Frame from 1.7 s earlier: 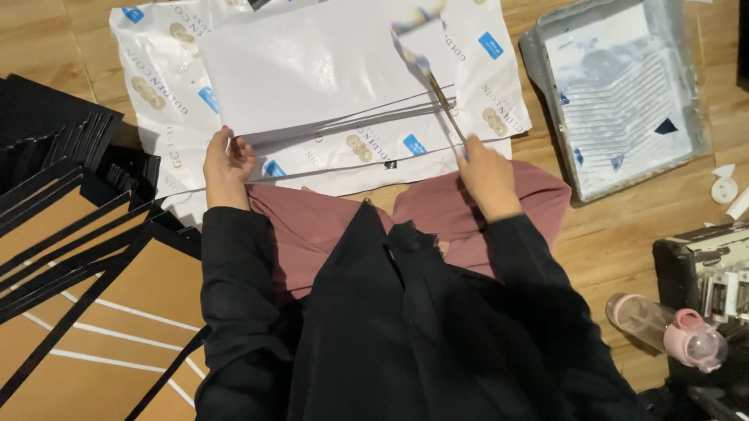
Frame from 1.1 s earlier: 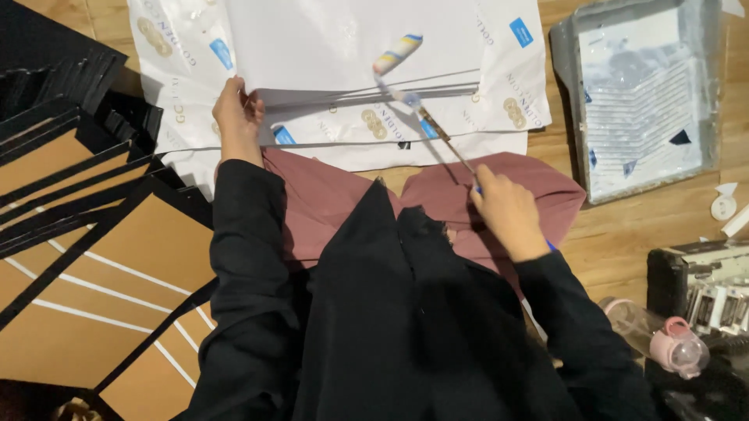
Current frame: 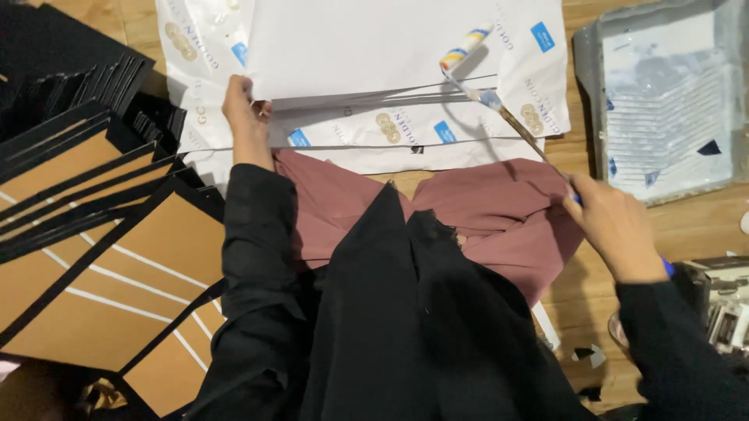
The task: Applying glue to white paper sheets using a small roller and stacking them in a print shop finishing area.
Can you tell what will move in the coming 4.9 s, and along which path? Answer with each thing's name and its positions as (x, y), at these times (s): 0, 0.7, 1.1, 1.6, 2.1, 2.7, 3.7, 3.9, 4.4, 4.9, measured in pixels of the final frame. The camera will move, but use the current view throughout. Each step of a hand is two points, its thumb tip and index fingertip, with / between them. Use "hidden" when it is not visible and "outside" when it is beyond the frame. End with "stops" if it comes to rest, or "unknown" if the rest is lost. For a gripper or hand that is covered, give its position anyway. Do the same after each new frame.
small glue roller with blue handle: (513, 122) (525, 150) (527, 136) (511, 154) (525, 135) (663, 131) (372, 81) (403, 74) (374, 73) (406, 69)
white paper sheet: (369, 44) hidden hidden outside outside stops
right hand: (567, 196)/(577, 195) (551, 217)/(546, 218) (549, 209)/(547, 209) (531, 210)/(530, 207) (543, 207)/(540, 207) (674, 201)/(681, 205) (449, 102)/(454, 91) (481, 91)/(487, 81) (447, 59)/(451, 52) (476, 77)/(480, 73)

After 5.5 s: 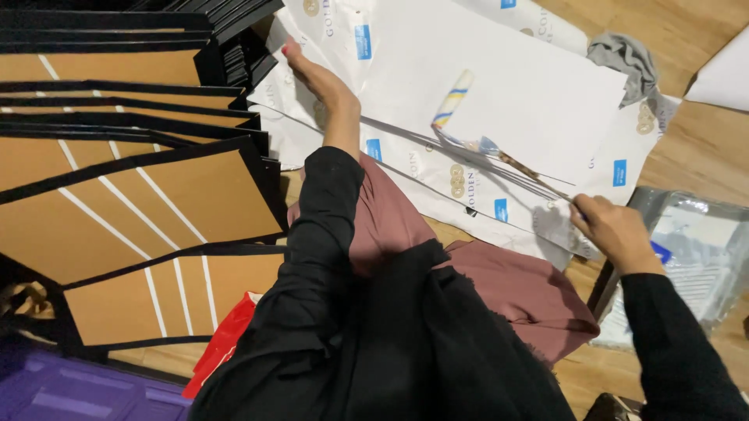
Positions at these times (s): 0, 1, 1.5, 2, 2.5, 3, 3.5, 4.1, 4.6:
small glue roller with blue handle: (517, 166) (585, 206) (713, 271) (642, 357) (690, 322) (559, 128) (604, 149) (611, 152) (573, 214)
left hand: (286, 54)/(286, 39) (292, 39)/(295, 21) (296, 46)/(275, 34) (316, 46)/(302, 36) (317, 33)/(321, 24) (331, 53)/(326, 47) (341, 41)/(336, 31) (368, 51)/(365, 51) (381, 57)/(367, 54)
right hand: (568, 210)/(578, 204) (600, 272)/(610, 268) (690, 316)/(692, 320) (616, 409)/(615, 410) (652, 362)/(641, 376) (586, 202)/(595, 201) (615, 221)/(619, 227) (619, 225)/(623, 229) (605, 278)/(613, 275)

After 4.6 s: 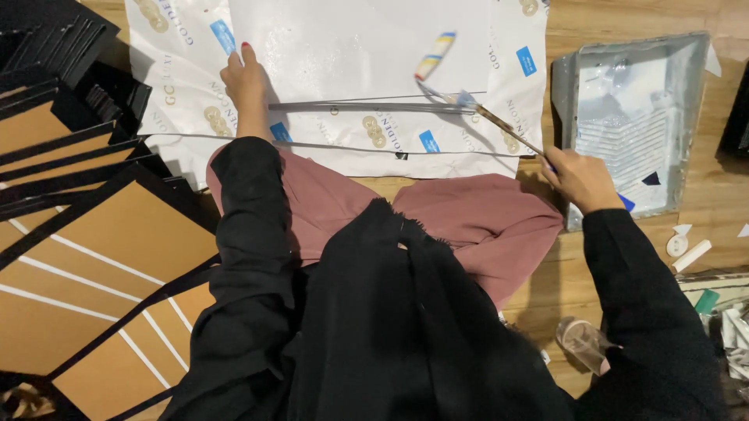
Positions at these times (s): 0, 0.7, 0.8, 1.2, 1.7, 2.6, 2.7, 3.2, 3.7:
small glue roller with blue handle: (496, 122) (396, 97) (366, 96) (470, 110) (456, 83) (323, 19) (320, 26) (310, 88) (412, 153)
left hand: (241, 48)/(236, 53) (188, 49)/(207, 59) (166, 57)/(181, 60) (187, 40)/(226, 52) (191, 35)/(225, 51) (168, 50)/(195, 59) (160, 54)/(191, 65) (152, 81)/(181, 74) (220, 58)/(234, 72)
right hand: (548, 169)/(555, 162) (465, 114)/(473, 105) (440, 110)/(447, 101) (528, 137)/(538, 133) (512, 120)/(527, 116) (387, 55)/(399, 54) (384, 63)/(397, 62) (380, 131)/(387, 128) (467, 196)/(478, 195)

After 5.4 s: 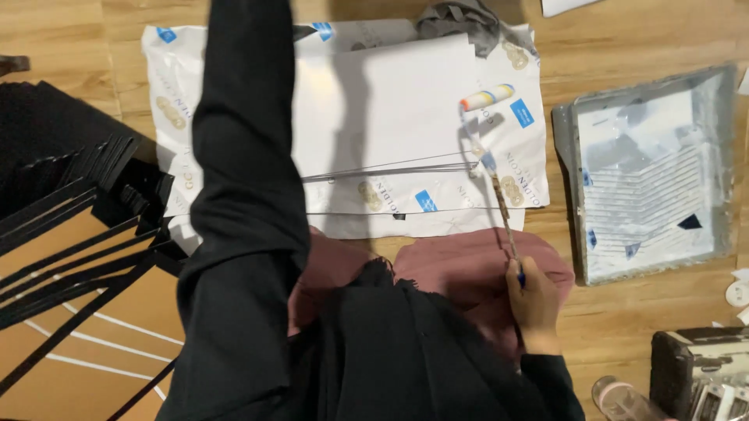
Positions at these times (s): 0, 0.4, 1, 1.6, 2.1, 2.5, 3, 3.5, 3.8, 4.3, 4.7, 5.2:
small glue roller with blue handle: (497, 191) (454, 141) (637, 211) (615, 230) (372, 148) (428, 124) (488, 111) (308, 119) (325, 118) (349, 166) (350, 193) (407, 202)
white paper sheet: (351, 108) (351, 108) (351, 108) (351, 108) (351, 108) (349, 116) (336, 114) (346, 107) (348, 115) (344, 113) (344, 123) (348, 121)
right hand: (508, 261)/(515, 274) (485, 201)/(496, 210) (648, 275)/(653, 278) (642, 306)/(649, 311) (450, 170)/(458, 162) (489, 141)/(508, 133) (547, 128)/(565, 120) (371, 128)/(382, 121) (382, 132)/(399, 127) (407, 188)/(416, 182) (406, 216)/(415, 210) (459, 242)/(471, 241)

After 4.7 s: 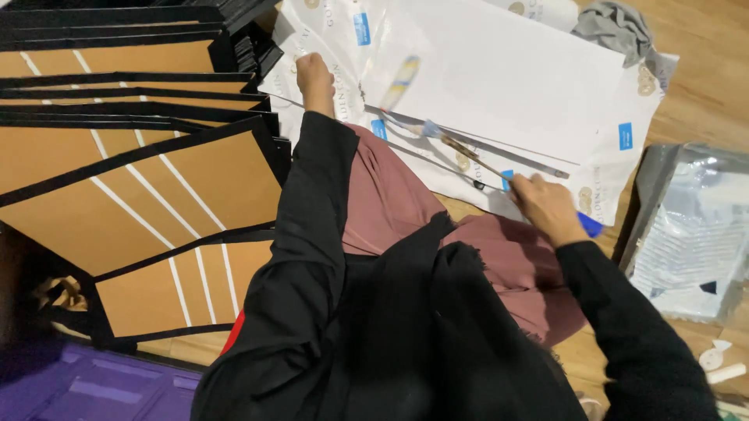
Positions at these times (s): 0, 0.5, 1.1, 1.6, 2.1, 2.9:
small glue roller with blue handle: (459, 147) (516, 176) (507, 165) (605, 230) (597, 221) (598, 114)
left hand: (312, 64)/(320, 58) (364, 97)/(360, 98) (358, 90)/(351, 76) (350, 89)/(346, 74) (351, 87)/(354, 76) (350, 80)/(353, 75)
right hand: (506, 188)/(518, 186) (554, 230)/(566, 233) (540, 225)/(551, 222) (640, 281)/(647, 280) (614, 277)/(619, 279) (587, 175)/(588, 185)

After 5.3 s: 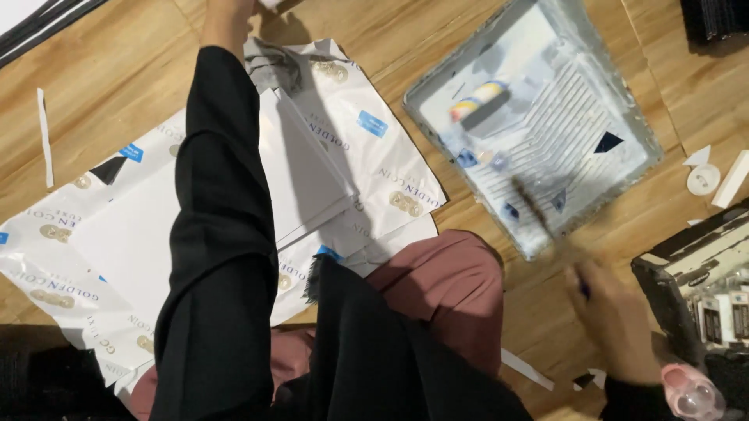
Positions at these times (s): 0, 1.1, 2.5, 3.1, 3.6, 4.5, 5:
small glue roller with blue handle: (524, 196) (343, 241) (192, 291) (155, 253) (168, 246) (355, 232) (331, 193)
white paper sheet: (269, 3) hidden (190, 75) (190, 75) (190, 75) (190, 75) hidden
left hand: outside (159, 299)/(151, 282) (75, 369)/(74, 369) (147, 318)/(152, 311) (159, 310)/(163, 306) (152, 311)/(161, 314) (161, 305)/(149, 303)
right hand: (570, 278)/(578, 277) (416, 274)/(425, 259) (232, 275)/(241, 261) (210, 246)/(222, 234) (230, 246)/(244, 234) (414, 259)/(430, 253) (395, 223)/(418, 212)

